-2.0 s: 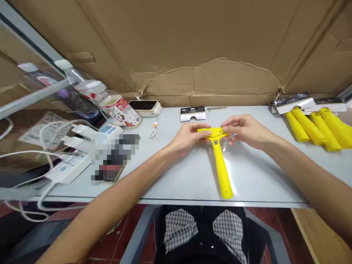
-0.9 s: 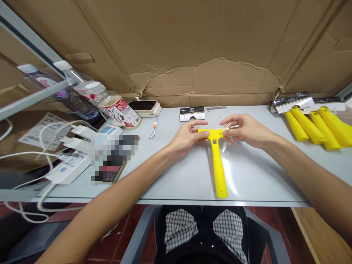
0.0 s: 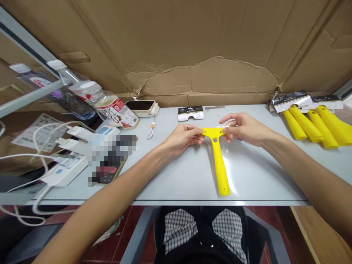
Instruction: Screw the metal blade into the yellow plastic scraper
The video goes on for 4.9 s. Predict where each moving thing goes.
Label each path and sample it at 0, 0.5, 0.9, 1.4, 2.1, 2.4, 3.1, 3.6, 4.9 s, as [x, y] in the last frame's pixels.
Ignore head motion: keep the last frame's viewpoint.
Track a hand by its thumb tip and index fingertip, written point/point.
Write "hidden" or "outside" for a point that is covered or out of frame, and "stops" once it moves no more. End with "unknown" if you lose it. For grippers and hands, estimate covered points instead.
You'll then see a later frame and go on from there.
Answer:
clear-handled screwdriver: hidden [252, 141] [254, 136] [259, 123] hidden hidden hidden [267, 134] [267, 134]
small metal screw sleeve: hidden [231, 133] [231, 133] [231, 133] hidden hidden [229, 119] [211, 133] hidden
left hand: [205, 130]/[206, 134] [202, 129]/[201, 133] [200, 128]/[200, 131] [203, 130]/[202, 134] [204, 132]/[203, 135] [204, 132]/[204, 136] [207, 132]/[207, 137] [210, 134]/[210, 139] [210, 134]/[210, 139]
right hand: [218, 133]/[220, 124] [242, 138]/[241, 137] [258, 136]/[254, 136] [254, 124]/[250, 121] [235, 133]/[232, 135] [235, 132]/[227, 134] [230, 119]/[229, 121] [213, 135]/[211, 138] [222, 135]/[210, 138]

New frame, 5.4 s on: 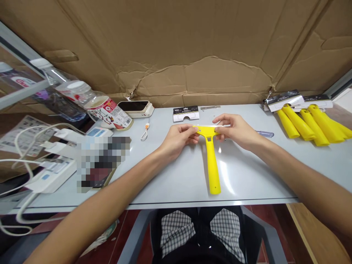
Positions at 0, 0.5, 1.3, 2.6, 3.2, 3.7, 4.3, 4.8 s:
yellow plastic scraper: [211, 154] [202, 149] [196, 152] [195, 147] stops
small metal screw: hidden hidden hidden [228, 125] [213, 132] hidden hidden [211, 130]
left hand: [199, 129]/[200, 132] [210, 138]/[198, 124] [210, 143]/[207, 129] [204, 144]/[201, 146] [204, 142]/[201, 145] [205, 143]/[201, 145] [205, 143]/[201, 146] [203, 140]/[197, 142]
right hand: [214, 132]/[213, 124] [213, 129]/[217, 121] [211, 129]/[214, 125] [233, 127]/[228, 129] [213, 133]/[211, 134] [213, 133]/[211, 135] [211, 135]/[215, 128] [244, 133]/[243, 125]

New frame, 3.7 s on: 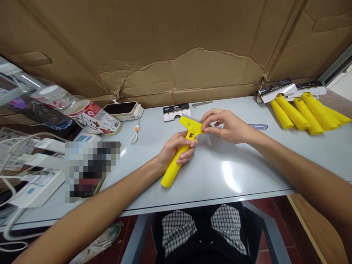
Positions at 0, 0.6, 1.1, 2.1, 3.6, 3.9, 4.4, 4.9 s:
clear-handled screwdriver: [257, 126] [257, 126] [257, 126] [223, 132] [225, 126] [224, 125] [220, 121] [219, 122]
right hand: [203, 130]/[202, 132] [201, 132]/[205, 125] [237, 127]/[236, 119] [224, 138]/[222, 135] [223, 129]/[218, 130] [222, 127]/[215, 128] [220, 123]/[217, 121] [223, 124]/[216, 116]

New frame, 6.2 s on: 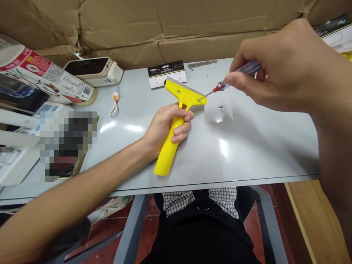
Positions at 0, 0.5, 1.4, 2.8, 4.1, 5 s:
clear-handled screwdriver: [232, 78] [233, 80] [232, 79] [235, 84] [236, 80] [247, 87]
left hand: [188, 114]/[181, 110] [190, 114]/[183, 110] [191, 116]/[183, 110] [192, 117]/[184, 113] [193, 117]/[186, 114] [190, 93]/[191, 109]
right hand: [228, 73]/[235, 80] [228, 79]/[232, 81] [240, 85]/[225, 69] [230, 83]/[234, 81] [226, 84]/[231, 85] [243, 94]/[239, 91]

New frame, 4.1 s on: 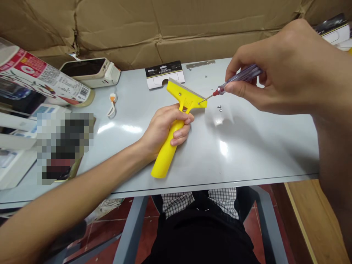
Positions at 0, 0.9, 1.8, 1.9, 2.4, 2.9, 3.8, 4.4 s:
yellow plastic scraper: [175, 126] [175, 131] [184, 125] [184, 126] [177, 130] [179, 123] [183, 132] [182, 133]
clear-handled screwdriver: [233, 81] [244, 88] [242, 87] [242, 92] [238, 98] [276, 82] stops
small metal screw: [199, 104] [196, 101] [194, 92] [197, 92] hidden hidden hidden hidden
small metal screw sleeve: [219, 108] [219, 108] [219, 108] [219, 108] [218, 108] [217, 109] [201, 105] [197, 110]
left hand: [191, 118]/[184, 115] [188, 94]/[189, 110] [191, 105]/[195, 101] [192, 106]/[197, 102] [191, 101]/[186, 90] [184, 94]/[175, 83] [199, 109]/[196, 106] [198, 109]/[195, 107]
right hand: [224, 85]/[229, 85] [242, 94]/[238, 91] [236, 100]/[235, 103] [236, 103]/[234, 108] [230, 110]/[222, 112] [227, 112]/[225, 119] [208, 105]/[204, 107] [203, 107]/[201, 115]

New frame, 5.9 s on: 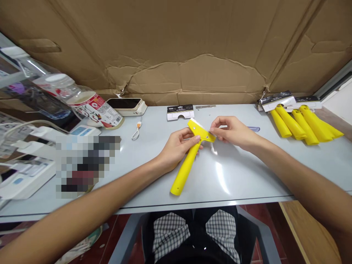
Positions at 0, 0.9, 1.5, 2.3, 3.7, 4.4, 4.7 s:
yellow plastic scraper: [191, 153] [188, 152] [191, 147] [189, 148] [194, 159] stops
small metal screw: hidden hidden hidden [219, 135] [207, 139] stops
left hand: [203, 136]/[202, 136] [198, 144]/[205, 134] [200, 134]/[200, 129] [198, 136]/[198, 133] [206, 146]/[207, 143] [207, 147]/[210, 141] [207, 148]/[211, 142]
right hand: [208, 132]/[211, 132] [202, 129]/[206, 131] [225, 123]/[223, 125] [226, 136]/[222, 139] [208, 140]/[211, 143] [210, 140]/[212, 144] [211, 141]/[213, 144]

